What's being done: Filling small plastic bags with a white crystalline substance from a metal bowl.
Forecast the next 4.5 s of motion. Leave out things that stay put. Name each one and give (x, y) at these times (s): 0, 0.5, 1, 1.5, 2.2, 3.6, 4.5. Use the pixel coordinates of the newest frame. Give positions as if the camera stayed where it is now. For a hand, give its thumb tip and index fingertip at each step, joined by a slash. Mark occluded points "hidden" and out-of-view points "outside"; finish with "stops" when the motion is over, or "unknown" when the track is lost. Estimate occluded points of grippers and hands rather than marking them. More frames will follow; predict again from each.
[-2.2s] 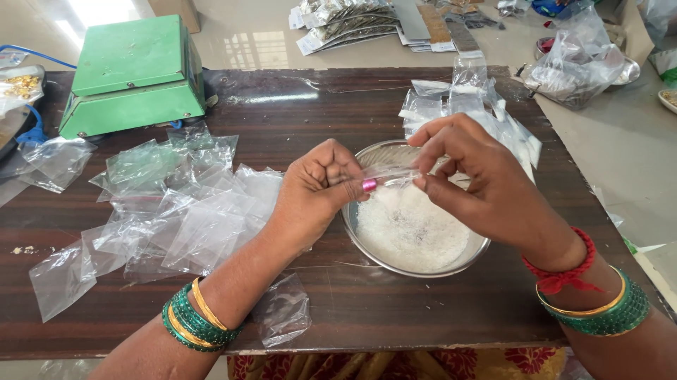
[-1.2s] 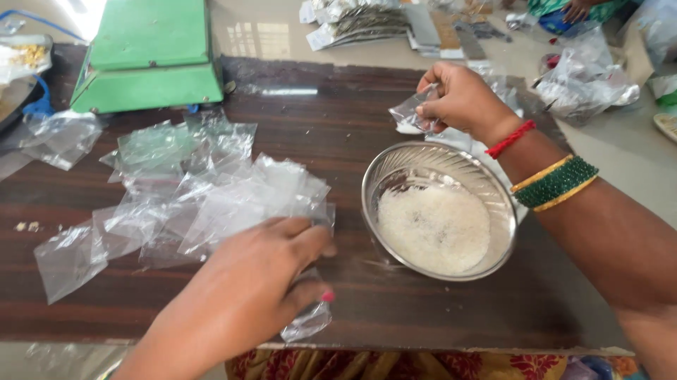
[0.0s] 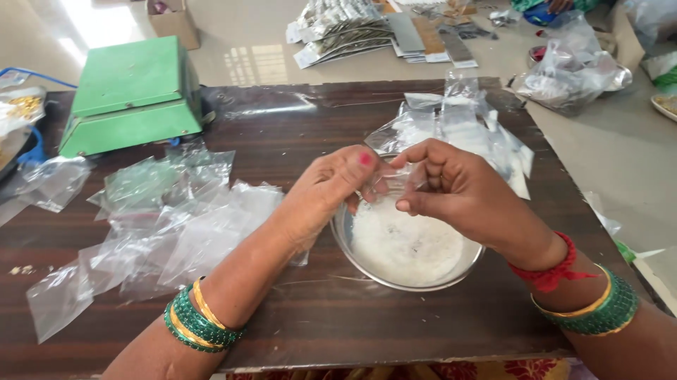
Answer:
small clear plastic bag: (394, 183) (383, 184) (374, 193) (374, 206) (354, 197) (364, 200) (371, 196)
left hand: (374, 167)/(386, 180) (381, 199)/(368, 200) (378, 187)/(362, 190) (379, 231)/(393, 164) (375, 202)/(375, 170) (385, 219)/(373, 180) (383, 216)/(366, 191)
right hand: (401, 205)/(391, 171) (401, 199)/(386, 186) (395, 226)/(386, 199) (406, 223)/(360, 218) (403, 262)/(362, 250) (409, 205)/(375, 201) (395, 189)/(401, 170)

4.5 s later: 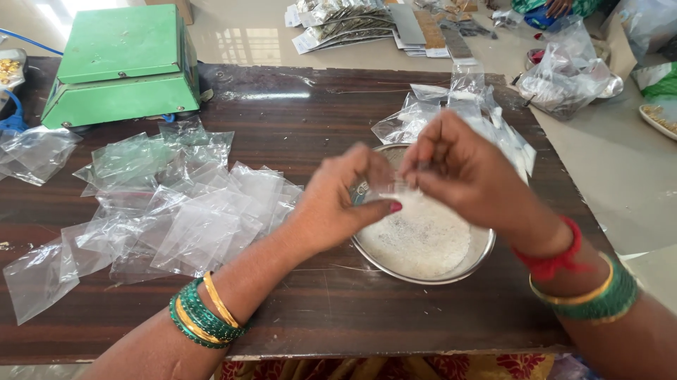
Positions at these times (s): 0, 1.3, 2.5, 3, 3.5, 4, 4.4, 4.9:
small clear plastic bag: (398, 186) (389, 122) stops
small clear plastic bag: hidden (319, 227) (379, 181) (386, 204) (386, 201) (368, 203) (368, 203) (373, 202)
left hand: (399, 209)/(382, 182) (310, 264)/(313, 215) (380, 197)/(371, 196) (383, 201)/(381, 197) (384, 222)/(413, 156) (386, 221)/(402, 168) (387, 217)/(401, 161) (386, 218)/(399, 157)
right hand: (414, 181)/(424, 162) (432, 163)/(424, 153) (411, 202)/(388, 174) (403, 249)/(404, 236) (405, 229)/(367, 215) (442, 192)/(424, 183) (427, 265)/(407, 242) (425, 222)/(414, 209)

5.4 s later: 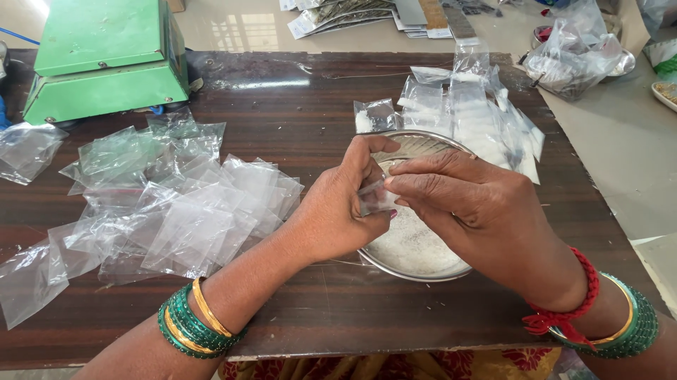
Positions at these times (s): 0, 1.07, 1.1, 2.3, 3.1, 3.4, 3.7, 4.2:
small clear plastic bag: (376, 196) (389, 189) (391, 187) (367, 122) stops
small clear plastic bag: hidden hidden hidden (260, 208) (341, 208) (376, 198) (398, 153) (389, 193)
left hand: (390, 217)/(391, 145) (381, 165)/(399, 180) (380, 164)/(400, 178) (264, 228)/(240, 197) (366, 156)/(362, 147) (381, 156)/(379, 151) (363, 146)/(391, 158) (384, 202)/(389, 202)
right hand: (410, 204)/(392, 185) (406, 203)/(402, 193) (408, 197)/(403, 194) (423, 181)/(426, 177) (432, 211)/(391, 143) (419, 207)/(404, 192) (432, 173)/(433, 170) (403, 199)/(371, 203)

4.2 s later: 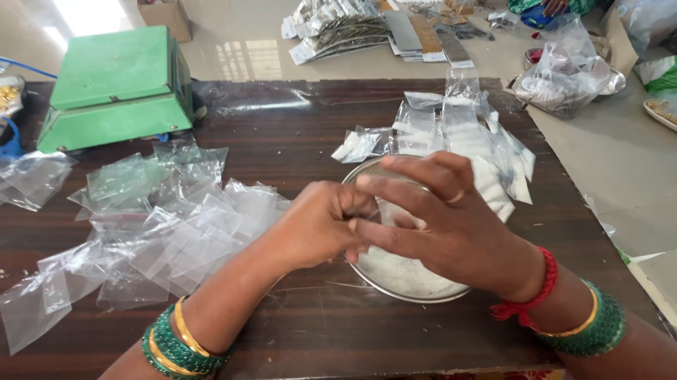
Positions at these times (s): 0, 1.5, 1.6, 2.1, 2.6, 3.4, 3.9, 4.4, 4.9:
small clear plastic bag: (379, 211) (372, 196) (366, 202) (365, 214) (364, 206) stops
left hand: (375, 220)/(381, 220) (373, 204)/(369, 185) (396, 250)/(384, 158) (373, 230)/(396, 165) (370, 224)/(389, 152) (369, 225)/(379, 145) (368, 226)/(377, 143) (365, 223)/(366, 140) (368, 224)/(370, 139)
right hand: (392, 217)/(359, 223) (397, 222)/(373, 197) (393, 229)/(363, 198) (403, 234)/(387, 231) (386, 248)/(385, 231) (395, 214)/(377, 196) (423, 224)/(409, 219) (424, 212)/(411, 203) (416, 217)/(405, 207)

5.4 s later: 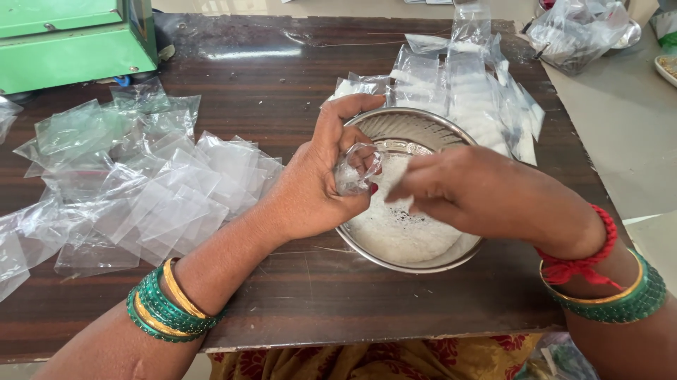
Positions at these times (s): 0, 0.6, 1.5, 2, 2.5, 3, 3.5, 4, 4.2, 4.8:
small clear plastic bag: (358, 169) (358, 171) (361, 181) (386, 156) (392, 167) (268, 61) (342, 124) (343, 111) stops
left hand: (362, 190)/(372, 96) (365, 194)/(377, 97) (366, 203)/(383, 110) (373, 160)/(379, 156) (377, 161)/(370, 159) (253, 67)/(242, 76) (329, 151)/(345, 117) (280, 198)/(254, 168) (264, 177)/(264, 168) (274, 180)/(266, 166)
right hand: (413, 213)/(382, 204) (413, 179)/(397, 168) (409, 193)/(378, 181) (410, 184)/(416, 168) (412, 173)/(425, 161) (411, 159)/(401, 143) (408, 164)/(406, 154) (407, 157)/(405, 149) (413, 154)/(409, 147) (401, 213)/(394, 207)

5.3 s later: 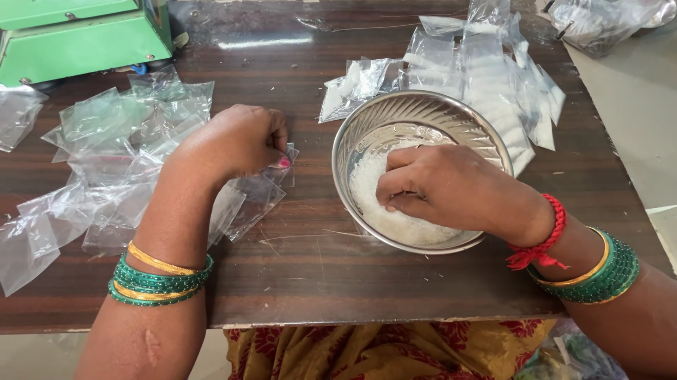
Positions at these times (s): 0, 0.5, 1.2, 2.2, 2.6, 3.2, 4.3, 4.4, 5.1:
small clear plastic bag: hidden hidden (184, 211) (389, 117) (402, 112) (379, 160) (384, 171) (383, 173) (362, 163)
left hand: (281, 162)/(277, 150) (275, 150)/(279, 142) (181, 230)/(172, 193) (355, 77)/(392, 104) (393, 129)/(386, 144) (395, 181)/(377, 185) (389, 201)/(411, 121) (378, 196)/(411, 130) (377, 178)/(393, 132)
right hand: (390, 207)/(387, 202) (420, 166)/(417, 166) (505, 61)/(495, 60) (433, 111)/(430, 120) (424, 122)/(417, 99) (412, 170)/(390, 159) (401, 205)/(366, 186) (403, 205)/(368, 187) (415, 198)/(424, 178)

